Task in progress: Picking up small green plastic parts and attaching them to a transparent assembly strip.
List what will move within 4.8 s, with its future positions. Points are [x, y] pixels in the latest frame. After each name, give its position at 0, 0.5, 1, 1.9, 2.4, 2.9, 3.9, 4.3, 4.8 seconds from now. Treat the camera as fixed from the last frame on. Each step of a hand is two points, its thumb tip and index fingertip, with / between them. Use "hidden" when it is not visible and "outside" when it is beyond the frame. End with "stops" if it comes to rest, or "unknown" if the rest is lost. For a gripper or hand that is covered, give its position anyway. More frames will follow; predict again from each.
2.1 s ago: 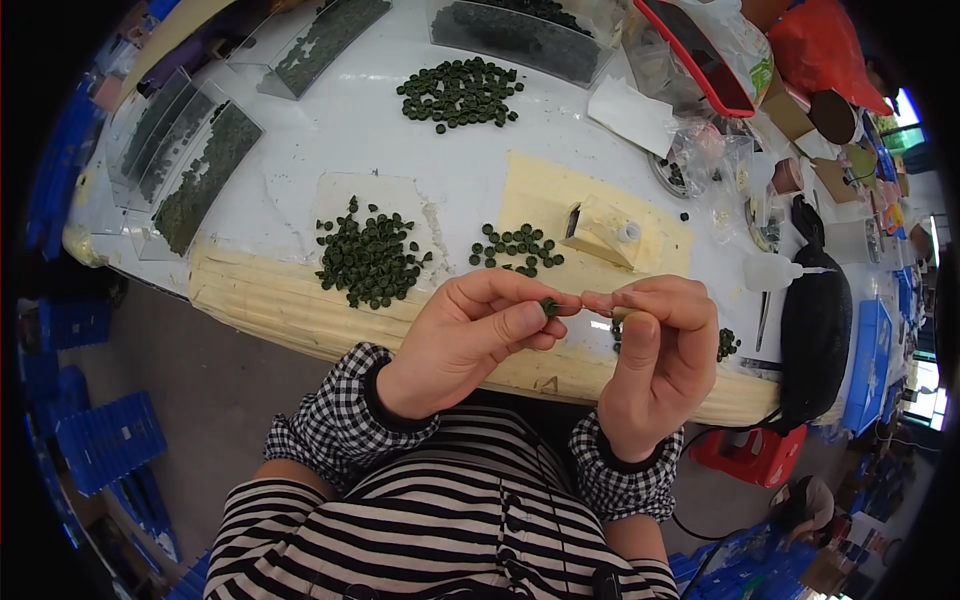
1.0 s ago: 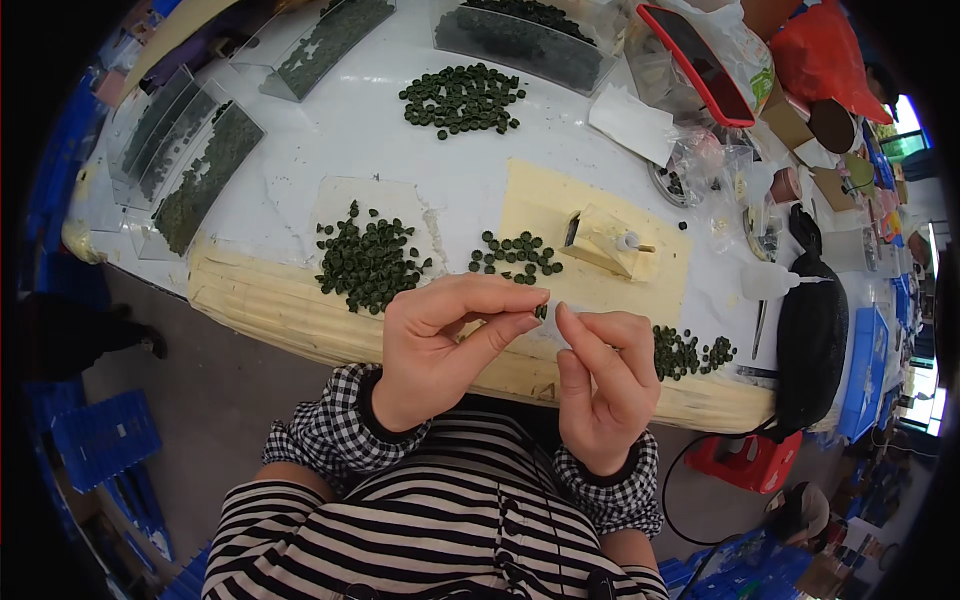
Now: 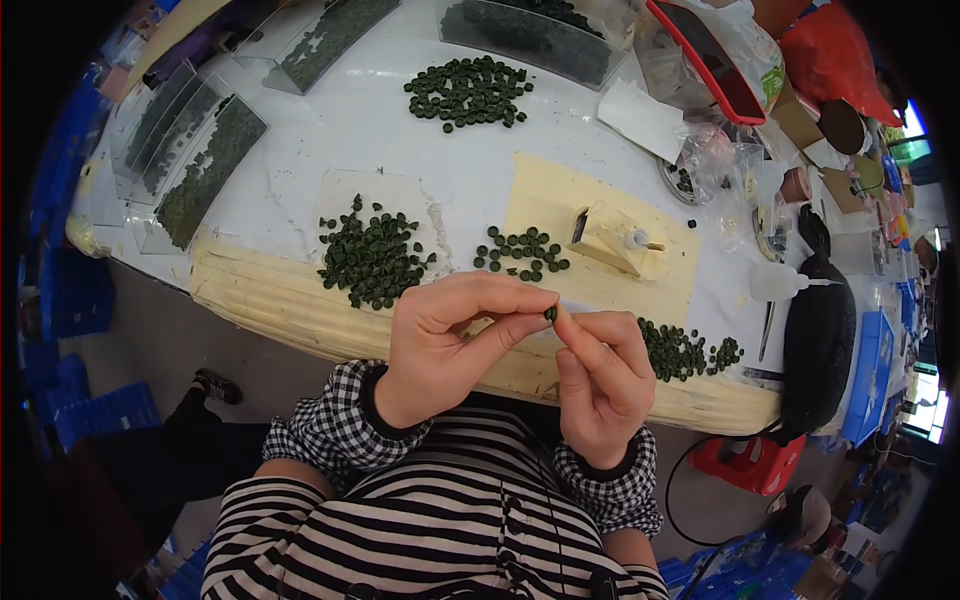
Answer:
right hand: [551, 350]/[555, 314] [549, 352]/[555, 315] [547, 352]/[551, 317] [550, 352]/[558, 317] [552, 353]/[559, 319] [551, 356]/[559, 323] [553, 357]/[558, 324] [556, 356]/[560, 326] [599, 338]/[608, 316]

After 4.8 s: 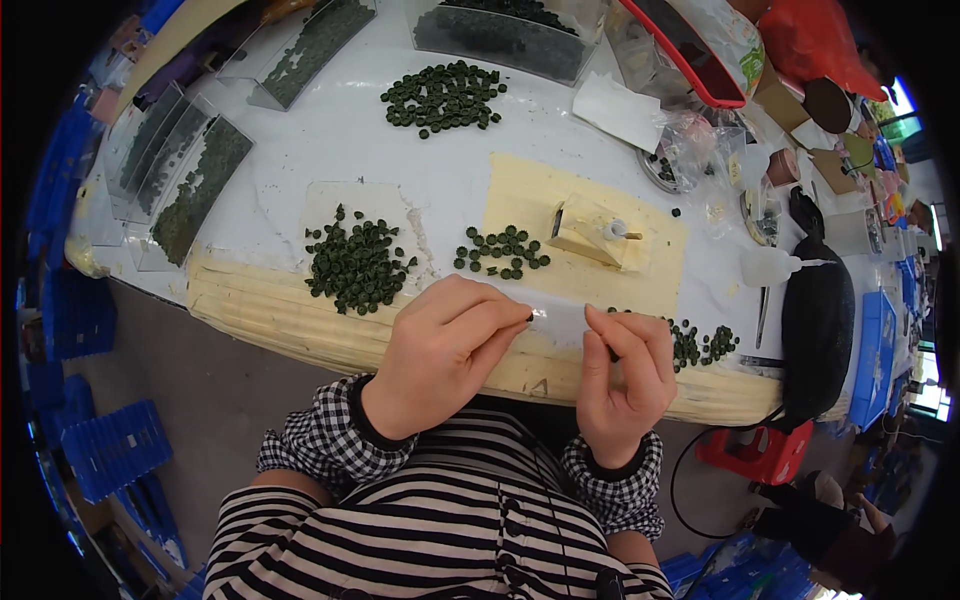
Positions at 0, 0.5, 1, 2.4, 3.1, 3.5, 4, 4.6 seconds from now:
small round green plastic cap: [530, 318] [505, 284] stops
small round green plastic cap: hidden hidden hidden hidden [550, 328] [558, 342] [565, 349] [565, 347]
tiny green plastic disc: hidden hidden hidden [624, 350] [605, 341] [584, 350] [573, 350] [569, 347]
left hand: [514, 322]/[524, 305] [443, 285]/[452, 260] [413, 291]/[420, 273] [534, 372]/[542, 354] [532, 337]/[553, 311] [538, 346]/[559, 323] [546, 355]/[562, 335] [545, 352]/[559, 332]
right hand: [586, 332]/[591, 309] [608, 324]/[616, 313] [608, 323]/[617, 315] [642, 350]/[626, 339] [615, 352]/[604, 326] [573, 358]/[585, 336] [560, 361]/[573, 335] [557, 358]/[569, 334]

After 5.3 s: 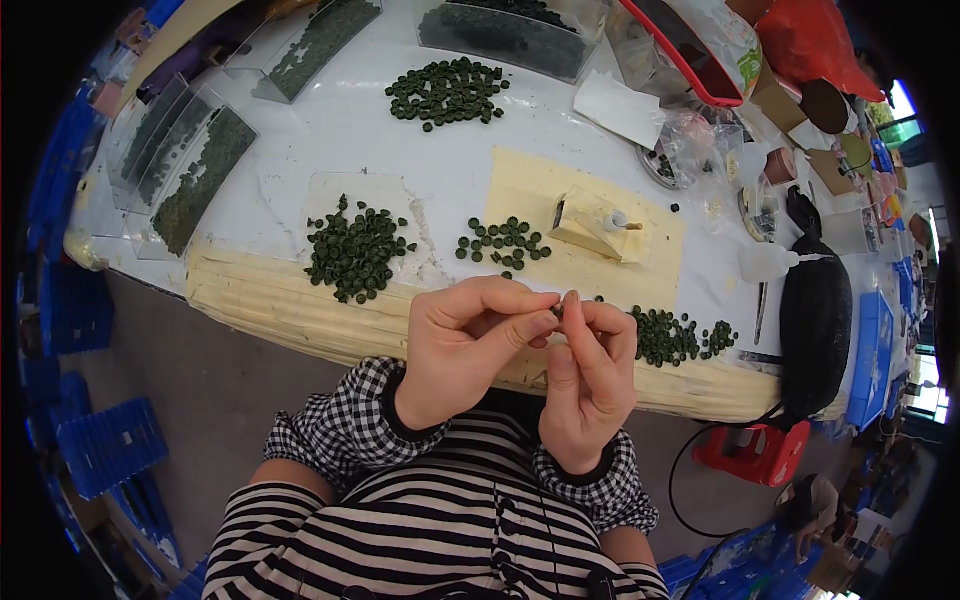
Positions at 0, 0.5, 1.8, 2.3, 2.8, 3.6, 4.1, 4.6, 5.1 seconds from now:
right hand: [553, 342]/[559, 299] [562, 345]/[566, 307] [549, 362]/[557, 327] [556, 354]/[563, 315] [556, 353]/[562, 318] [555, 354]/[560, 319] [564, 355]/[560, 323] [554, 354]/[558, 319] [575, 343]/[588, 300]

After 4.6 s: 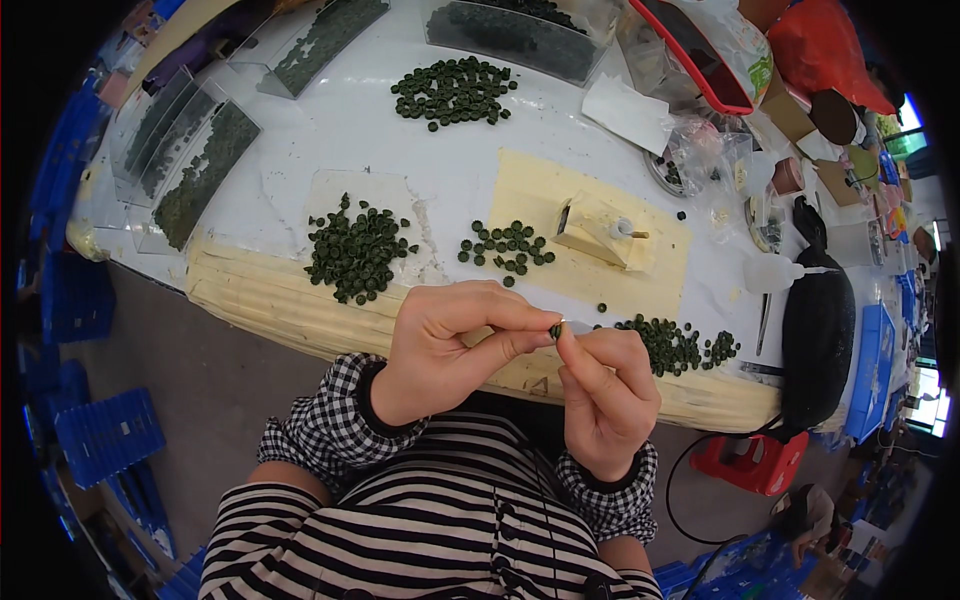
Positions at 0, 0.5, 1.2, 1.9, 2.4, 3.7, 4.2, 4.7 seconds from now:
thin glue applicator needle: [636, 234] [636, 234] [622, 258] [604, 289] [599, 291] [634, 276] stops
small round green plastic cap: [555, 331] [556, 322] [547, 303] [546, 301] hidden [534, 314] stops
left hand: [535, 338]/[553, 318] [534, 333]/[552, 309] [521, 302]/[552, 291] [517, 302]/[552, 290] unknown
right hand: [554, 361]/[560, 327] [576, 350]/[591, 308] [628, 231]/[640, 211] [636, 286]/[626, 269] [637, 287]/[615, 275] [669, 280]/[654, 259] stops

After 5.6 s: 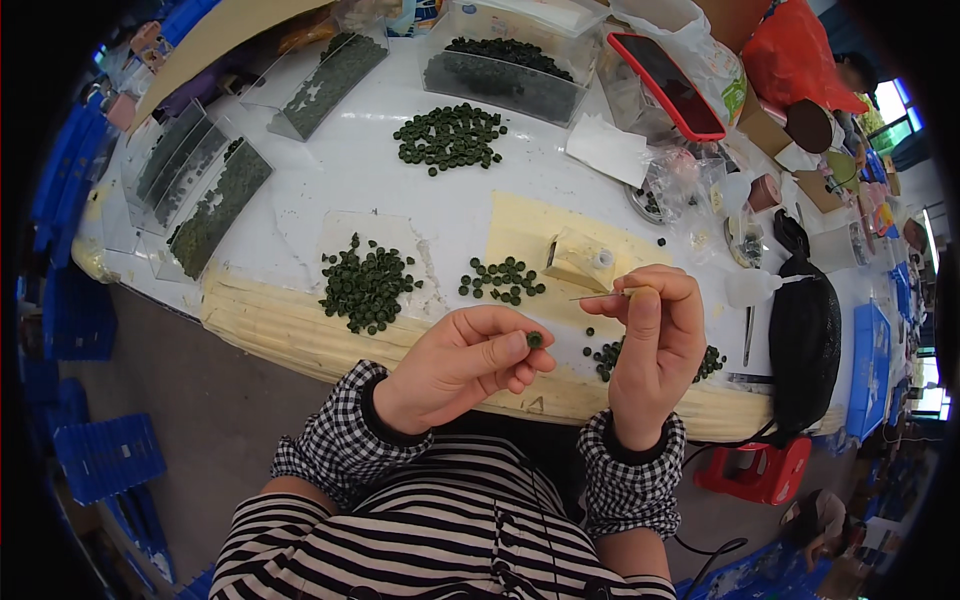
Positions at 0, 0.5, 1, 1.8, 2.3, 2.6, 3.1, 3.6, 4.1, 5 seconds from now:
thin glue applicator needle: [609, 294] hidden hidden [605, 293] [638, 265] [621, 261] [610, 263] stops
small round green plastic cap: [534, 339] [532, 340] [532, 343] [528, 329] [526, 321] [529, 325] [534, 329] [541, 333] [541, 335] [494, 314]

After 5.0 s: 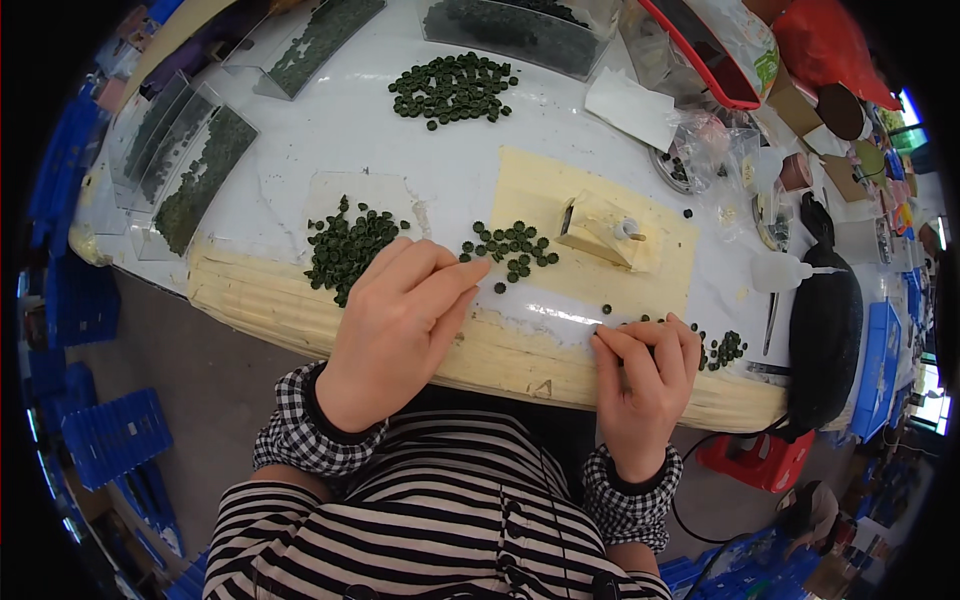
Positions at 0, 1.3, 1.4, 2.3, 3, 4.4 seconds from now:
small round green plastic cap: hidden [540, 330] [544, 329] [556, 344] [552, 330] [566, 344]
tiny green plastic disc: [597, 328] [585, 341] [586, 341] [564, 340] hidden hidden
left hand: [461, 289]/[481, 265] [522, 342]/[550, 317] [523, 335]/[553, 314] [531, 358]/[547, 332] [532, 342]/[546, 318] [536, 349]/[557, 338]
right hand: [602, 343]/[609, 335] [584, 356]/[583, 331] [584, 356]/[584, 331] [560, 353]/[572, 336] [550, 361]/[563, 333] [559, 371]/[568, 338]

